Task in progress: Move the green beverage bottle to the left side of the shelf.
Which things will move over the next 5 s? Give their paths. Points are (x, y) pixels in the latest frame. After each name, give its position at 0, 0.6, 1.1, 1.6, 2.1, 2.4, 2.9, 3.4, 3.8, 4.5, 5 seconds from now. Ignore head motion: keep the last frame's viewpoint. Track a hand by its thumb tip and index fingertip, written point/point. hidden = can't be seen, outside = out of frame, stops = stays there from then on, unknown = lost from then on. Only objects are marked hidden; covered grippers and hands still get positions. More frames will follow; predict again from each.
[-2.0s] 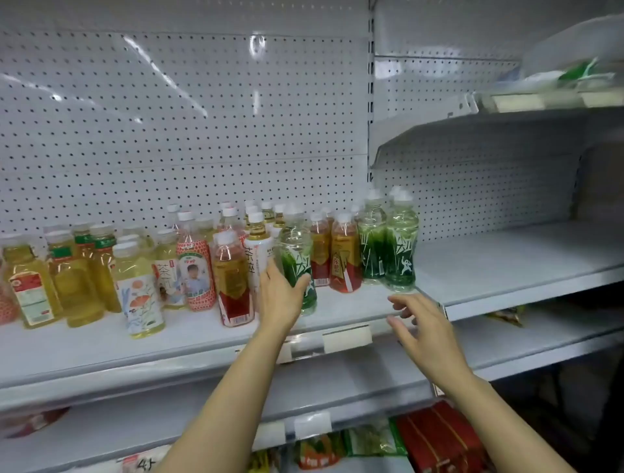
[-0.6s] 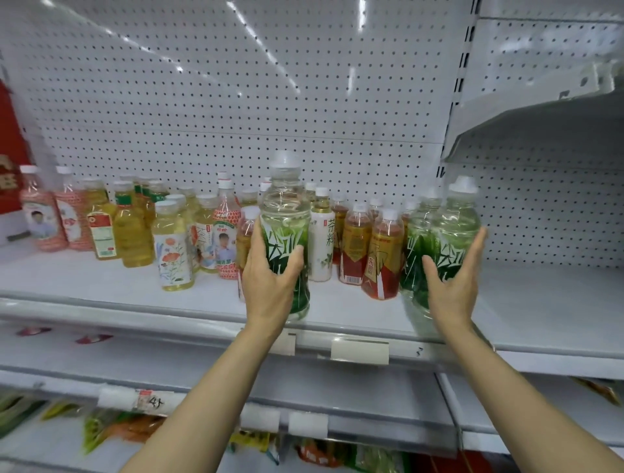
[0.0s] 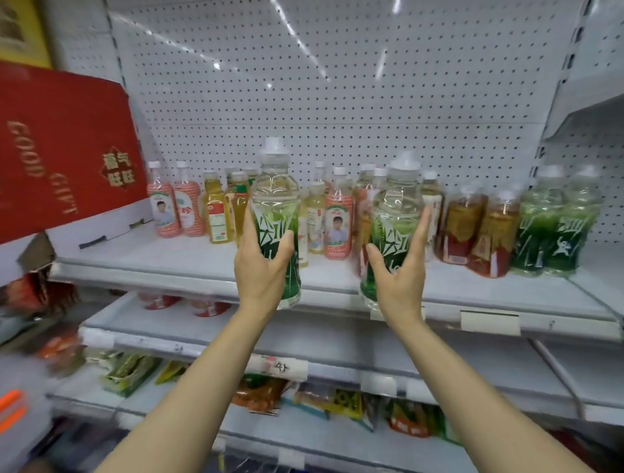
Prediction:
green sports drink bottle: (276, 224) (131, 207) (117, 200) (120, 198) (114, 199) (105, 194) stops
green sports drink bottle: (395, 232) (215, 199) (173, 197) (156, 200) (155, 201) (159, 197) (173, 199) (166, 199) (156, 200) stops
pink lychee soda bottle: (162, 202) (162, 202) (162, 202) (162, 202) (162, 202) (162, 202) (165, 212) (114, 184) (72, 207) (91, 209) (95, 214)
left hand: (292, 229)/(249, 200) (147, 212)/(113, 191) (136, 206)/(111, 185) (142, 206)/(121, 184) (135, 202)/(105, 186) (159, 166)/(141, 140) (163, 175)/(159, 164) (105, 139)/(103, 124) (64, 158)/(63, 144) (88, 165)/(86, 151) (98, 177)/(93, 162)
right hand: (369, 242)/(427, 206) (203, 211)/(242, 174) (166, 205)/(199, 174) (153, 207)/(180, 181) (154, 209)/(175, 181) (156, 206)/(180, 176) (166, 208)/(194, 179) (156, 207)/(185, 179) (138, 205)/(173, 181) (158, 193)/(182, 177) (181, 207)/(195, 177)

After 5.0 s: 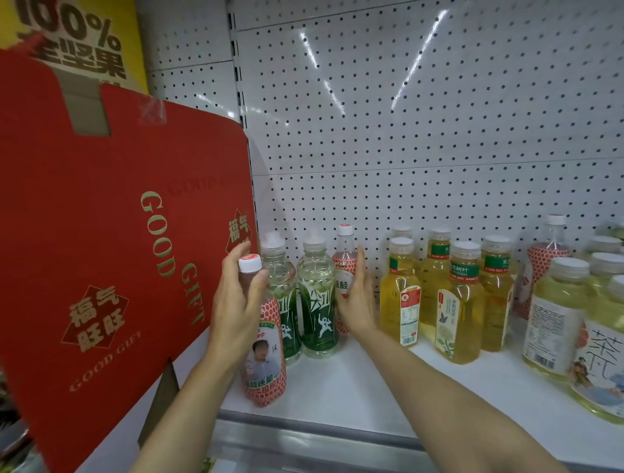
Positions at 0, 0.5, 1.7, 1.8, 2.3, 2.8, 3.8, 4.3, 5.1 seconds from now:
pink lychee soda bottle: (260, 334) (258, 329) outside outside outside outside outside stops
pink lychee soda bottle: (344, 276) (362, 298) outside outside outside outside outside stops
left hand: (264, 269)/(250, 243) (293, 337)/(240, 298) outside outside outside outside outside outside outside
right hand: (336, 291)/(362, 246) (339, 301)/(383, 259) unknown

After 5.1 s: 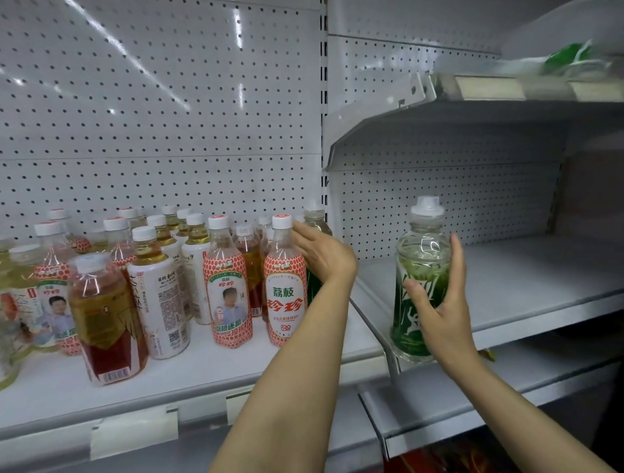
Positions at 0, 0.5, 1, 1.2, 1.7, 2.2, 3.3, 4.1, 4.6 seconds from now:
green sports drink bottle: (421, 281) (421, 306) (376, 346) (268, 400) outside outside outside outside outside
green sports drink bottle: (315, 222) (350, 255) (276, 307) (139, 362) outside outside outside outside outside
left hand: (343, 246)/(289, 224) (374, 252)/(330, 234) (314, 275)/(289, 257) (196, 331)/(165, 274) outside outside outside outside outside
right hand: (404, 276)/(450, 233) (406, 298)/(453, 256) (372, 329)/(421, 278) (260, 380)/(320, 315) outside outside outside outside outside

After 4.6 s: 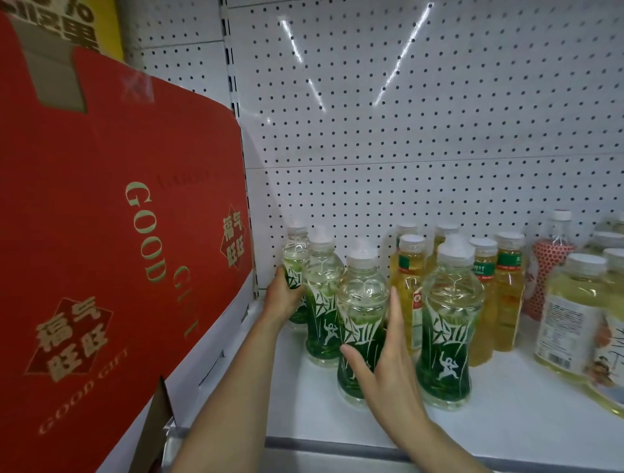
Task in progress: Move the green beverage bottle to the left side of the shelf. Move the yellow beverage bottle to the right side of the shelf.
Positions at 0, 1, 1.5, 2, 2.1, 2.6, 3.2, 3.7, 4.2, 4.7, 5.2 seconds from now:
green sports drink bottle: (295, 268) (308, 257) stops
green sports drink bottle: (323, 297) (325, 290) (335, 270) (347, 270) stops
green sports drink bottle: (449, 324) (449, 324) (449, 324) (449, 324) (449, 324) (449, 322) (332, 297) (335, 302) stops
green sports drink bottle: (362, 322) (262, 328) (275, 309) (287, 298) (290, 294) (288, 293) (287, 292) (288, 292) (297, 295) stops
pale yellow tea bottle with illustrated label: (610, 341) (610, 341) (610, 341) (610, 341) (610, 341) (610, 341) (610, 341) (610, 341) (610, 341) outside outside
left hand: (310, 285)/(297, 268) (292, 314)/(247, 280) (304, 297)/(268, 270) (310, 325)/(281, 304) (312, 319)/(288, 297) (308, 321)/(290, 291) (307, 322)/(290, 288) (307, 290)/(267, 265) (500, 339)/(466, 296) outside/(601, 311) outside/(617, 320)
right hand: (341, 343)/(394, 286) (305, 308)/(334, 289) (321, 288)/(343, 273) (332, 323)/(347, 282) (334, 337)/(342, 290) (416, 338)/(483, 301) (311, 317)/(347, 292) (375, 322)/(392, 295) (549, 369)/(559, 340) outside outside

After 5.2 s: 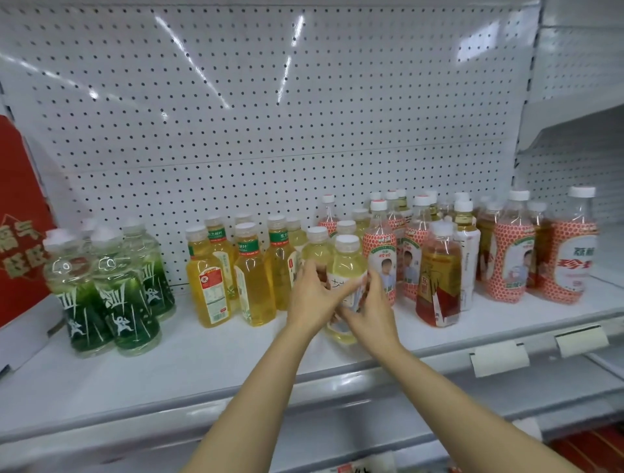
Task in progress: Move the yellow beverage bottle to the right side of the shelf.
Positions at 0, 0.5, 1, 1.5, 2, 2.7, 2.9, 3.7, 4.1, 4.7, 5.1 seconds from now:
pale yellow tea bottle with illustrated label: (346, 289) (368, 291) (387, 290) (491, 267) outside (601, 242) (590, 237) (584, 225) stops
pale yellow tea bottle with illustrated label: (315, 254) (320, 272) (334, 280) (416, 272) (584, 269) outside outside outside (603, 248) (610, 246) (610, 246)
left hand: (358, 275)/(328, 271) (340, 273)/(312, 257) (347, 286)/(330, 266) (427, 279)/(411, 260) (605, 281)/(573, 256) outside/(620, 254) outside outside (529, 254)/(482, 243) (525, 262)/(487, 258) (544, 266)/(502, 256)
right hand: (331, 302)/(359, 267) (354, 303)/(379, 265) (374, 303)/(397, 266) (490, 290)/(498, 243) outside (593, 251)/(603, 229) (580, 250)/(586, 229) outside (582, 271)/(606, 245) (590, 263)/(611, 231) (552, 267)/(592, 223)

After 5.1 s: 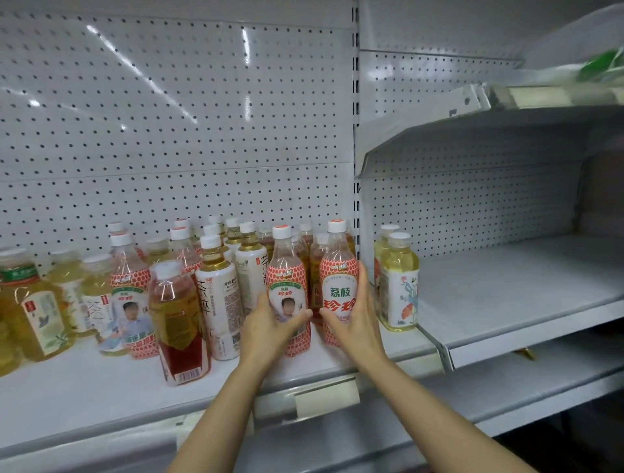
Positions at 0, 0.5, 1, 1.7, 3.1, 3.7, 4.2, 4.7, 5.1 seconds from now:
pink lychee soda bottle: (288, 291) (291, 293) (62, 290) (52, 332) (45, 333) stops
pink lychee soda bottle: (338, 285) (358, 285) (250, 283) (85, 326) (108, 323) stops
amber bottle with gold and red label: (178, 324) (178, 324) (178, 324) (178, 324) (214, 304) (343, 287) (349, 287) stops
white-label tea bottle: (218, 298) (218, 298) (218, 298) (218, 298) (218, 298) (218, 298) (224, 293) (275, 290) (273, 294)
left hand: (311, 307)/(282, 294) (315, 315)/(288, 293) (106, 314)/(65, 304) (75, 352)/(49, 335) (232, 312)/(205, 288) (252, 303)/(195, 276) (247, 305)/(205, 297) (292, 308)/(257, 283) (218, 289)/(164, 286)
right hand: (321, 308)/(361, 259) (335, 308)/(379, 261) (221, 325)/(272, 256) (52, 369)/(111, 291) (200, 353)/(236, 291) (325, 306)/(353, 273) (336, 306)/(366, 271) (262, 324)/(283, 294) (257, 328)/(282, 290)

